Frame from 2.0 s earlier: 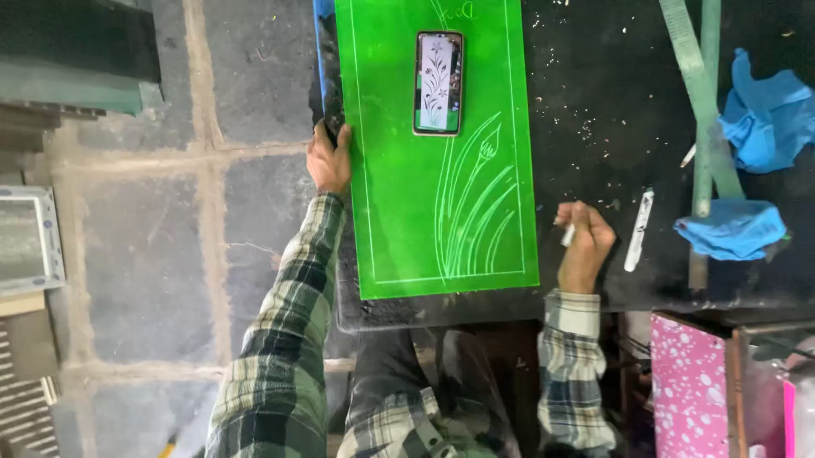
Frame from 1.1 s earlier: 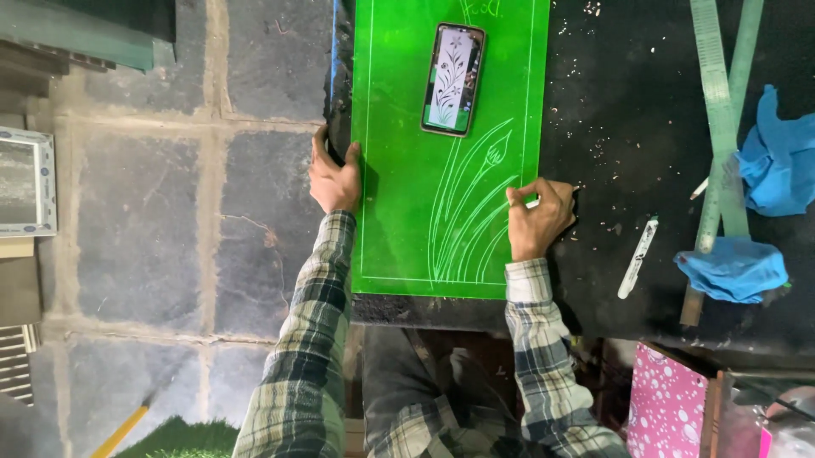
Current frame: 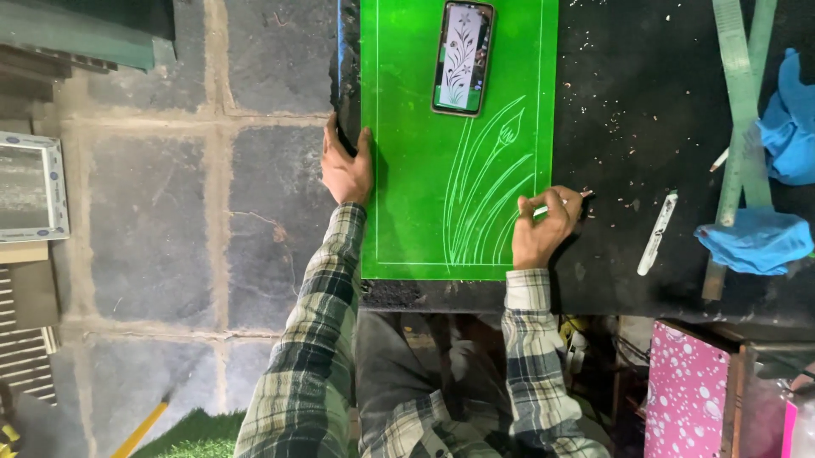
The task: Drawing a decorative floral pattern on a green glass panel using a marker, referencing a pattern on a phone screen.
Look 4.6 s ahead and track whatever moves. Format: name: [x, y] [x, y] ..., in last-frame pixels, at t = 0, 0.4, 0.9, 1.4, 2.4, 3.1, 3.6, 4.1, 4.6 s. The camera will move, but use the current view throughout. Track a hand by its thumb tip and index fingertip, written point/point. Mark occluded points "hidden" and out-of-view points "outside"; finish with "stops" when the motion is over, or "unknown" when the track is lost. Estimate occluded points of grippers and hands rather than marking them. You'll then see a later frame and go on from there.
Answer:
white marker pen: [555, 205] [556, 109] [519, 86] [512, 165] [411, 198] [392, 201] stops
smartphone showing floral pattern: [462, 59] [462, 59] [461, 49] [457, 84] stops
left hand: [366, 130]/[331, 111] [367, 125]/[332, 108] [368, 122]/[332, 103] [356, 109]/[333, 104] [348, 94]/[343, 124] stops
right hand: [517, 198]/[533, 207] [470, 122]/[518, 101] [433, 110]/[493, 76] [477, 162]/[506, 135] [396, 210]/[398, 205] [380, 210]/[383, 211] stops

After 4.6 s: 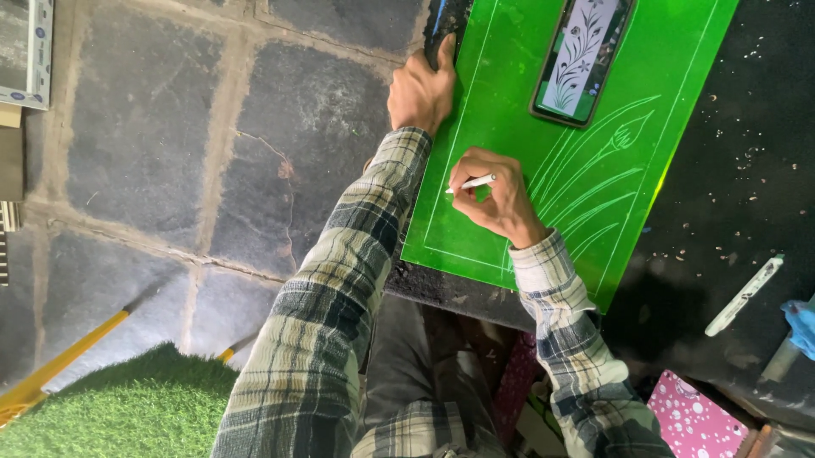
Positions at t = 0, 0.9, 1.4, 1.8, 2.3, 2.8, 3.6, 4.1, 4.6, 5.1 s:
white marker pen: [472, 183] [507, 261] [510, 225] [480, 176] [481, 183] [501, 201] [521, 277] [536, 193] [484, 154] [483, 157]
right hand: [457, 187]/[460, 189] [490, 249]/[490, 256] [485, 226]/[489, 225] [461, 186]/[463, 187] [462, 188]/[466, 190] [482, 199]/[483, 204] [503, 264]/[503, 271] [509, 191]/[516, 190] [464, 164]/[467, 157] [465, 166]/[466, 163]

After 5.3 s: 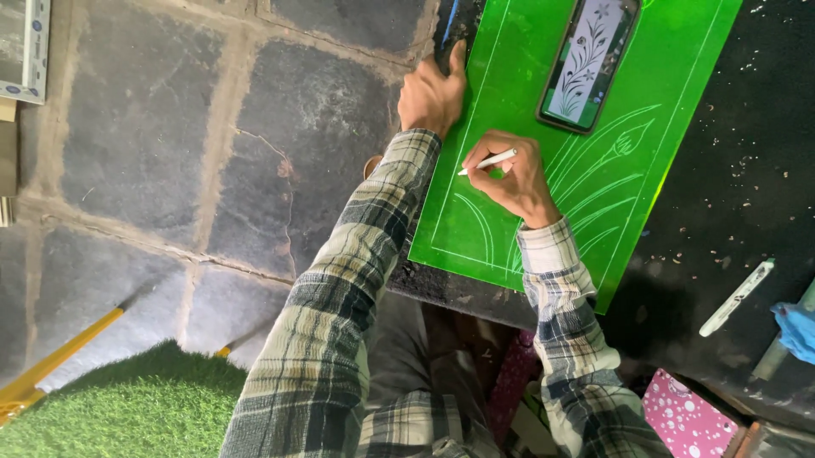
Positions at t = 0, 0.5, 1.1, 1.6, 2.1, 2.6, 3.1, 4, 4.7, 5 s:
white marker pen: [489, 162] [491, 161] [486, 160] [488, 146] [488, 147] [515, 186] [524, 251] [492, 142] [491, 148] [499, 152]
right hand: [470, 168]/[472, 166] [473, 168]/[474, 167] [469, 167]/[471, 167] [474, 152]/[475, 152] [472, 150]/[473, 151] [494, 179]/[496, 185] [508, 235]/[507, 242] [473, 150]/[475, 147] [474, 152]/[475, 152] [481, 156]/[481, 155]

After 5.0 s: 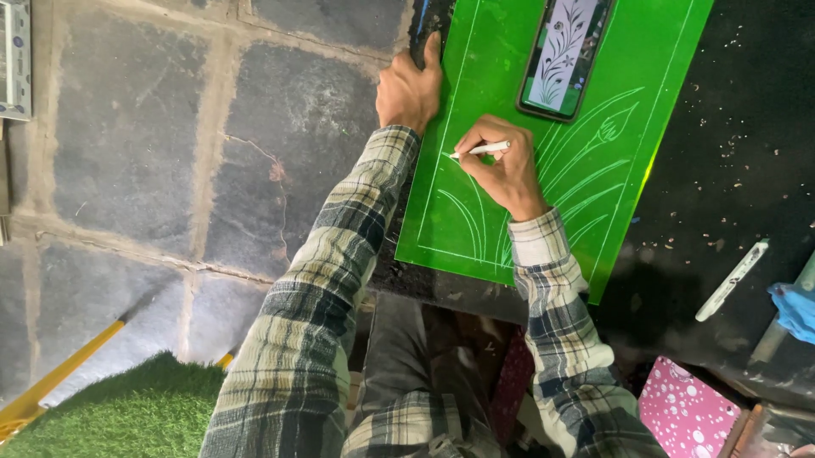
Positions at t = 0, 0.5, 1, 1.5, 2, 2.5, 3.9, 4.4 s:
white marker pen: [481, 149] [503, 176] [517, 227] [514, 280] [551, 202] [500, 131] [479, 120] [484, 107]
right hand: [463, 153]/[463, 152] [484, 171]/[485, 174] [499, 214]/[499, 220] [500, 264]/[498, 270] [527, 197]/[537, 193] [476, 145]/[480, 132] [463, 130]/[463, 125] [465, 116]/[465, 114]

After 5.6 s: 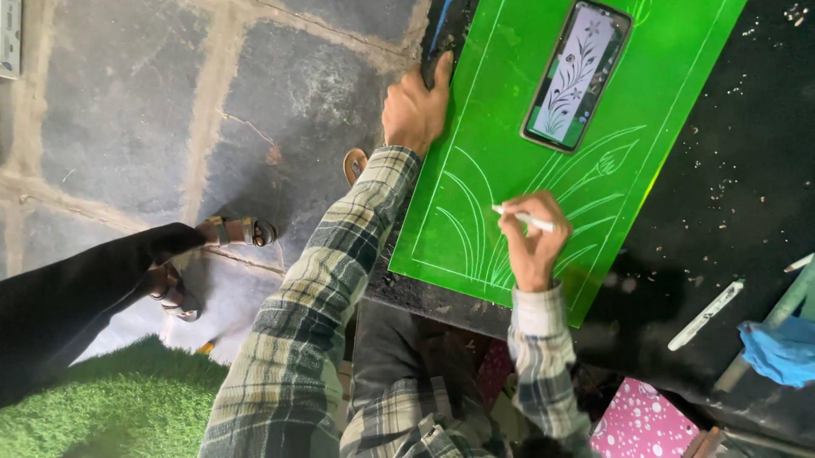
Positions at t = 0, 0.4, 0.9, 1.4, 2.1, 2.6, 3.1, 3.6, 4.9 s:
white marker pen: [525, 218] [523, 217] [486, 132] [486, 135] [522, 172] [527, 236] [591, 246] [604, 114] [612, 50]
smartphone showing floral pattern: [576, 76] [576, 76] [576, 76] [576, 76] [576, 76] [576, 76] [576, 76] [576, 76] outside
left hand: [448, 56]/[426, 76] [447, 54]/[425, 75] [444, 51]/[423, 77] [445, 52]/[423, 75] [446, 54]/[424, 71] [446, 55]/[425, 74] [449, 57]/[423, 67] [437, 68]/[413, 51] [442, 62]/[417, 52]
right hand: [505, 210]/[506, 211] [502, 213]/[505, 211] [467, 141]/[467, 134] [470, 141]/[469, 138] [502, 168]/[503, 168] [506, 226]/[508, 228] [574, 219]/[566, 216] [544, 116]/[621, 63] [565, 32]/outside

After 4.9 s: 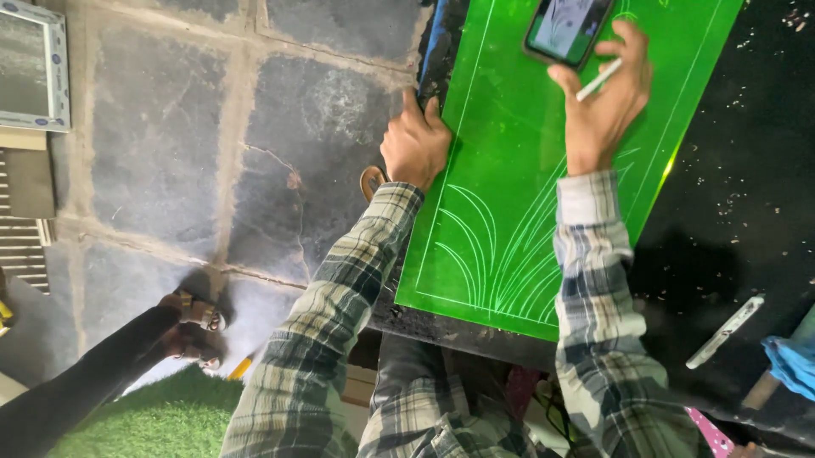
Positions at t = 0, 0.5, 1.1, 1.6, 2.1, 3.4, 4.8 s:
white marker pen: [600, 79] [567, 175] [567, 96] [579, 99] [574, 112] [609, 117] hidden
left hand: [433, 100]/[410, 91] [435, 101]/[417, 95] [434, 97]/[418, 96] [435, 98]/[416, 95] [436, 99]/[414, 93] [436, 97]/[419, 98] [442, 97]/[427, 98]
right hand: [551, 64]/[617, 22] [600, 150]/[552, 170] [550, 98]/[551, 92] [559, 97]/[564, 94] [551, 112]/[557, 108] [583, 110]/[592, 106] unknown

